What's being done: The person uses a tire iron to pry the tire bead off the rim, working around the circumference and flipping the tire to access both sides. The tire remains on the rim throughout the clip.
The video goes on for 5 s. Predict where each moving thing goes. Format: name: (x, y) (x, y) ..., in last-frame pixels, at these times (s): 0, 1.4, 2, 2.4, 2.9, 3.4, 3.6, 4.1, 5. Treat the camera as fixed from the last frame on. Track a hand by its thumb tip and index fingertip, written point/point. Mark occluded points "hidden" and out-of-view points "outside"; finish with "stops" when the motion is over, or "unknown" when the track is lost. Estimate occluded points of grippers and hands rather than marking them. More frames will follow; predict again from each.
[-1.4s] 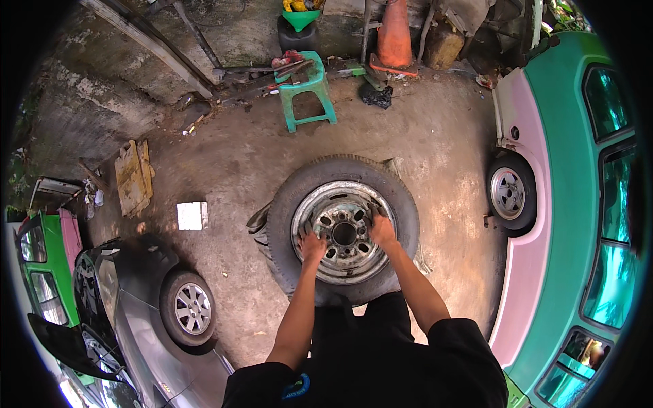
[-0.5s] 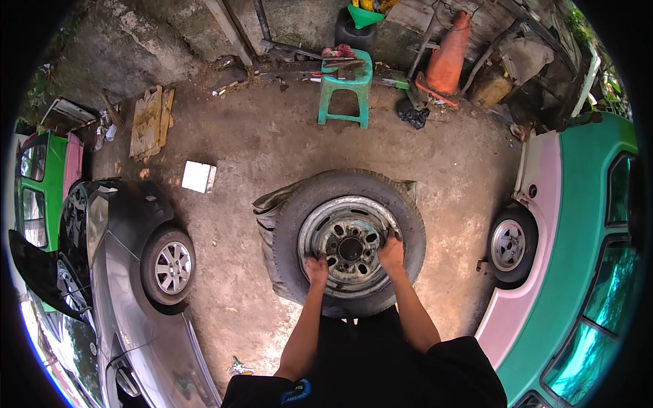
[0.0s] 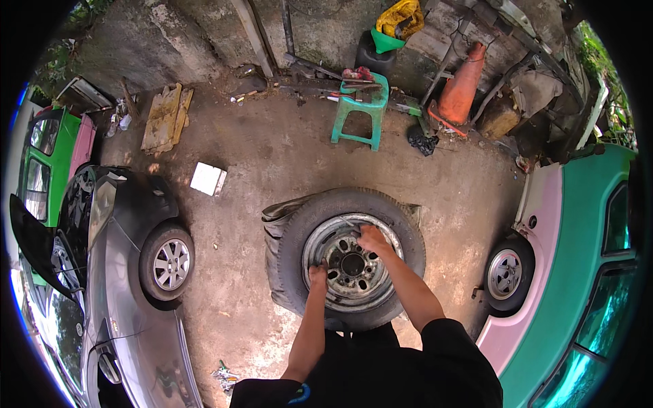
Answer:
worn tire on silver steel rim: (351, 259) (358, 229) (356, 219) (356, 218) (357, 219) (358, 221) (356, 217) (358, 220) (361, 226)
metal tire iron: (359, 228) (399, 242) (414, 251) (411, 253) (394, 247) (400, 234) (410, 253) (399, 246) (422, 238)
left hand: (326, 259)/(320, 262) (338, 239)/(324, 224) (340, 240)/(323, 220) (340, 241)/(321, 220) (343, 245)/(323, 223) (343, 250)/(323, 227) (343, 249)/(323, 225) (344, 251)/(324, 227) (344, 251)/(328, 229)
right hand: (356, 242)/(362, 235) (394, 247)/(398, 236) (412, 248)/(407, 253) (407, 248)/(401, 249) (399, 250)/(395, 250) (402, 243)/(405, 237) (411, 253)/(414, 252) (402, 254)/(406, 253) (415, 240)/(423, 233)

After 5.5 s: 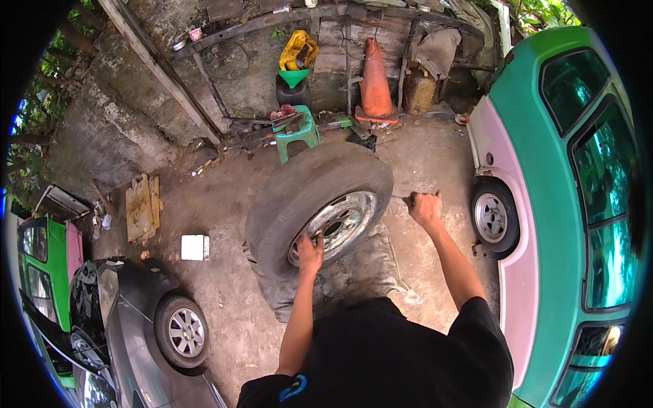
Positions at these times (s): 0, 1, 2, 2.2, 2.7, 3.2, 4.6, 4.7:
metal tire iron: (408, 199) (364, 230) (370, 224) (357, 210) (343, 213) (318, 230) (358, 211) (364, 211)
left hand: (322, 236)/(304, 228) (307, 243)/(287, 230) (307, 241)/(288, 226) (307, 242)/(288, 226) (309, 244)/(289, 226) (310, 245)/(290, 225) (308, 249)/(291, 230) (308, 250)/(291, 231)
right hand: (405, 199)/(414, 202) (368, 231)/(370, 233) (371, 223)/(374, 222) (361, 215)/(363, 210) (344, 216)/(345, 214) (325, 229)/(322, 221) (357, 219)/(357, 212) (364, 218)/(366, 213)

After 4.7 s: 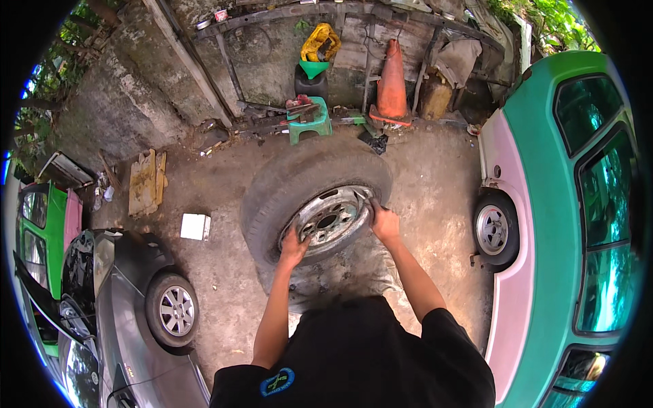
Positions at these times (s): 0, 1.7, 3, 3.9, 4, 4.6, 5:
metal tire iron: (370, 205) (377, 226) (377, 237) (359, 244) (362, 240) (362, 248) (351, 256)
left hand: (311, 237)/(297, 216) (309, 243)/(294, 224) (306, 239)/(292, 221) (306, 244)/(292, 227) (306, 245)/(293, 227) (307, 251)/(295, 233) (305, 257)/(294, 236)
right hand: (370, 212)/(372, 208) (373, 232)/(375, 227) (375, 237)/(378, 231) (357, 247)/(359, 248) (359, 245)/(362, 246) (353, 253)/(358, 256) (348, 253)/(354, 257)

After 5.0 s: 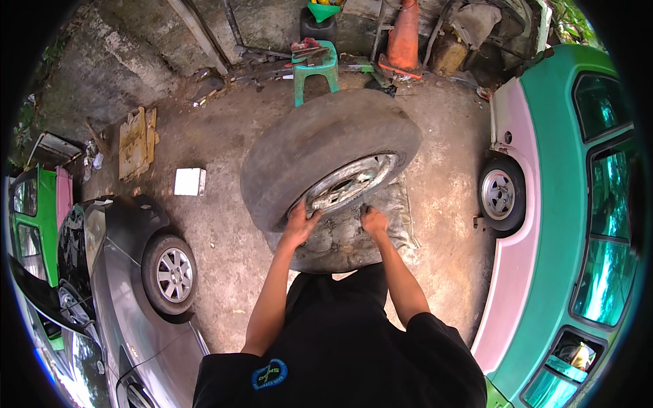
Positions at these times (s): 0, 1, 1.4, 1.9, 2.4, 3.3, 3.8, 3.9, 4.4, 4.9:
metal tire iron: (364, 209) (355, 215) (351, 216) (360, 209) (367, 213) (359, 221) (334, 211) (331, 210) (325, 197) (317, 189)
left hand: (321, 211)/(307, 187) (317, 220)/(306, 199) (317, 221)/(305, 201) (317, 220)/(306, 203) (316, 222)/(306, 206) (321, 222)/(307, 203) (327, 219)/(300, 194) (325, 217)/(298, 192) (315, 209)/(298, 191) (306, 207)/(293, 188)
right hand: (361, 206)/(366, 211) (354, 211)/(361, 214) (351, 213)/(355, 217) (352, 212)/(357, 215) (362, 211)/(363, 215) (356, 218)/(354, 224) (344, 203)/(343, 202) (340, 202)/(339, 200) (328, 202)/(330, 192) (348, 187)/(341, 163)

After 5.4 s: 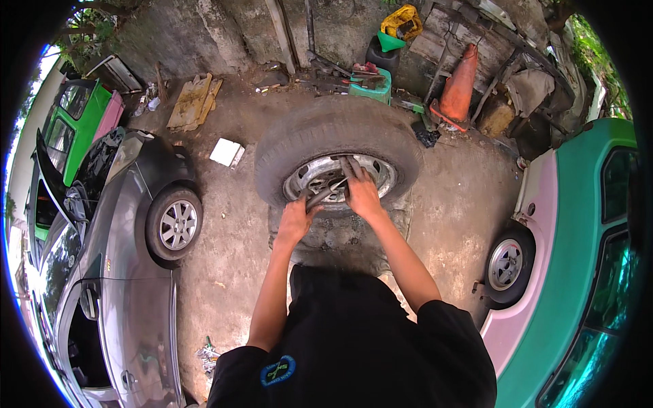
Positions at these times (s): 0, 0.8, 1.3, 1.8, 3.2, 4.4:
metal tire iron: (322, 194) (289, 202) (296, 198) (303, 189) (306, 211) (299, 198)
left hand: (317, 205)/(308, 190) (295, 208)/(289, 208) (299, 205)/(293, 210) (305, 195)/(299, 203) (308, 215)/(306, 225) (305, 202)/(301, 214)
right hand: (350, 192)/(345, 158) (351, 184)/(345, 151) (355, 183)/(348, 152) (354, 182)/(348, 152) (355, 178)/(350, 151) (359, 178)/(355, 152)

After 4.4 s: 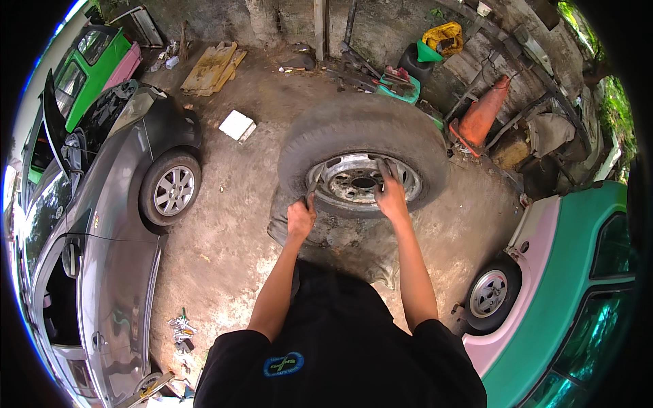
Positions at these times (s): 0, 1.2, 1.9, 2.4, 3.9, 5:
metal tire iron: (311, 192) (331, 218) (307, 206) (312, 195) (322, 193) (320, 220)
left hand: (318, 197)/(310, 208) (329, 217)/(324, 230) (310, 213)/(305, 218) (312, 201)/(312, 211) (325, 195)/(322, 210) (319, 223)/(319, 235)

